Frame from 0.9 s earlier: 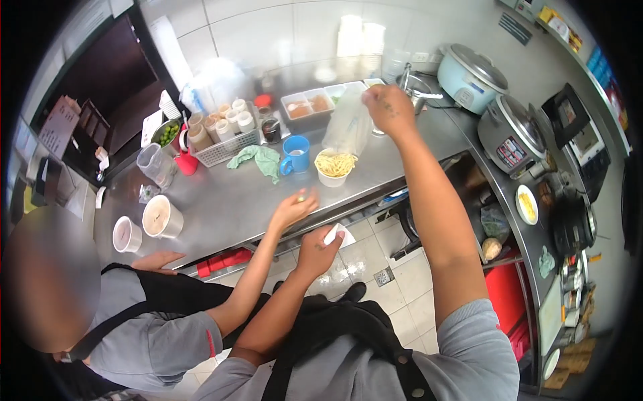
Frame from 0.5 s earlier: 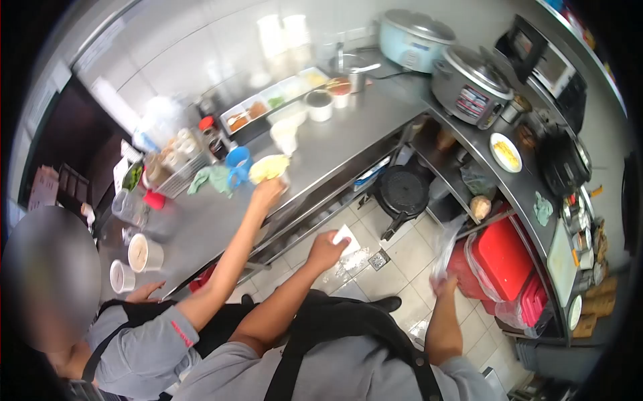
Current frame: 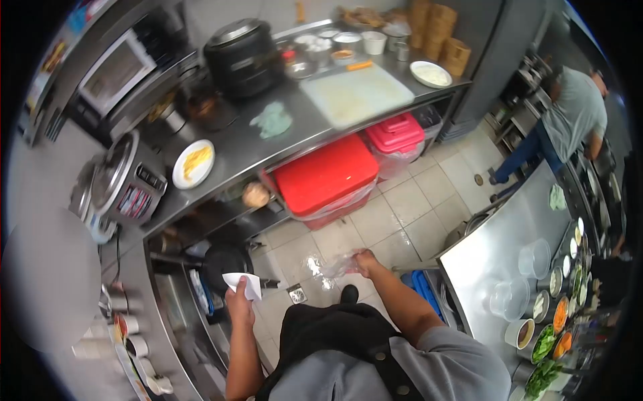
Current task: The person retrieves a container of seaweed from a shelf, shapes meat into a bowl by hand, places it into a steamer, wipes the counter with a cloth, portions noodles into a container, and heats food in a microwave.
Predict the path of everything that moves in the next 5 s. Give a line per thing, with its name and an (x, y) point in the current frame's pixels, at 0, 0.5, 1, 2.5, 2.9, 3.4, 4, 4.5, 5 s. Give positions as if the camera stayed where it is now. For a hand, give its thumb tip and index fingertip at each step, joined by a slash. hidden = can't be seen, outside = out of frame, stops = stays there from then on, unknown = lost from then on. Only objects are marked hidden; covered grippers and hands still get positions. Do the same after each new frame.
clear plastic bag: (337, 267) (404, 199) hidden hidden hidden hidden hidden hidden hidden
white paper order slip: (244, 285) (296, 118) (337, 71) (367, 21) outside outside hidden hidden hidden
left hand: (241, 275)/(240, 272) (291, 121)/(293, 122) (327, 76)/(329, 79) (348, 27)/(340, 23) (331, 58)/(325, 60) (351, 161)/(347, 169) (339, 256)/(345, 262) (213, 258)/(214, 258) (160, 113)/(156, 128)
right hand: (351, 251)/(347, 251) (407, 208)/(404, 207) (441, 180)/(443, 186) (365, 34)/(363, 40) outside outside (335, 130)/(335, 132) (225, 145)/(226, 148) (184, 111)/(185, 113)

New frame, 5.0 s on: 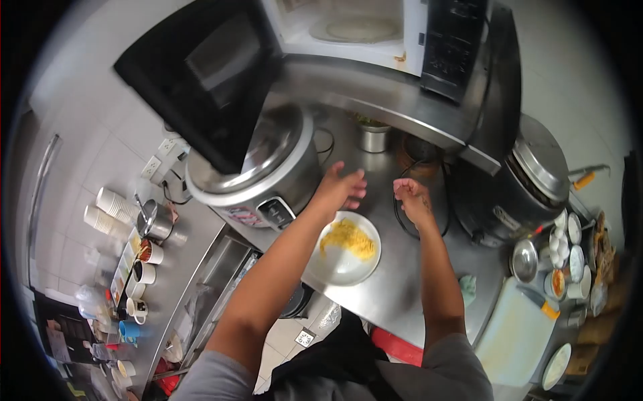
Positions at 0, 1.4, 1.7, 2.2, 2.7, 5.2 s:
left hand: (363, 169)/(341, 163) (353, 101)/(352, 99) (352, 102)/(352, 98) (357, 105)/(358, 101) (362, 124)/(363, 128) (360, 345)/(356, 344)
right hand: (395, 185)/(394, 184) (391, 133)/(391, 133) (412, 122)/(404, 119) (432, 127)/(424, 120) (438, 189)/(428, 176) unknown

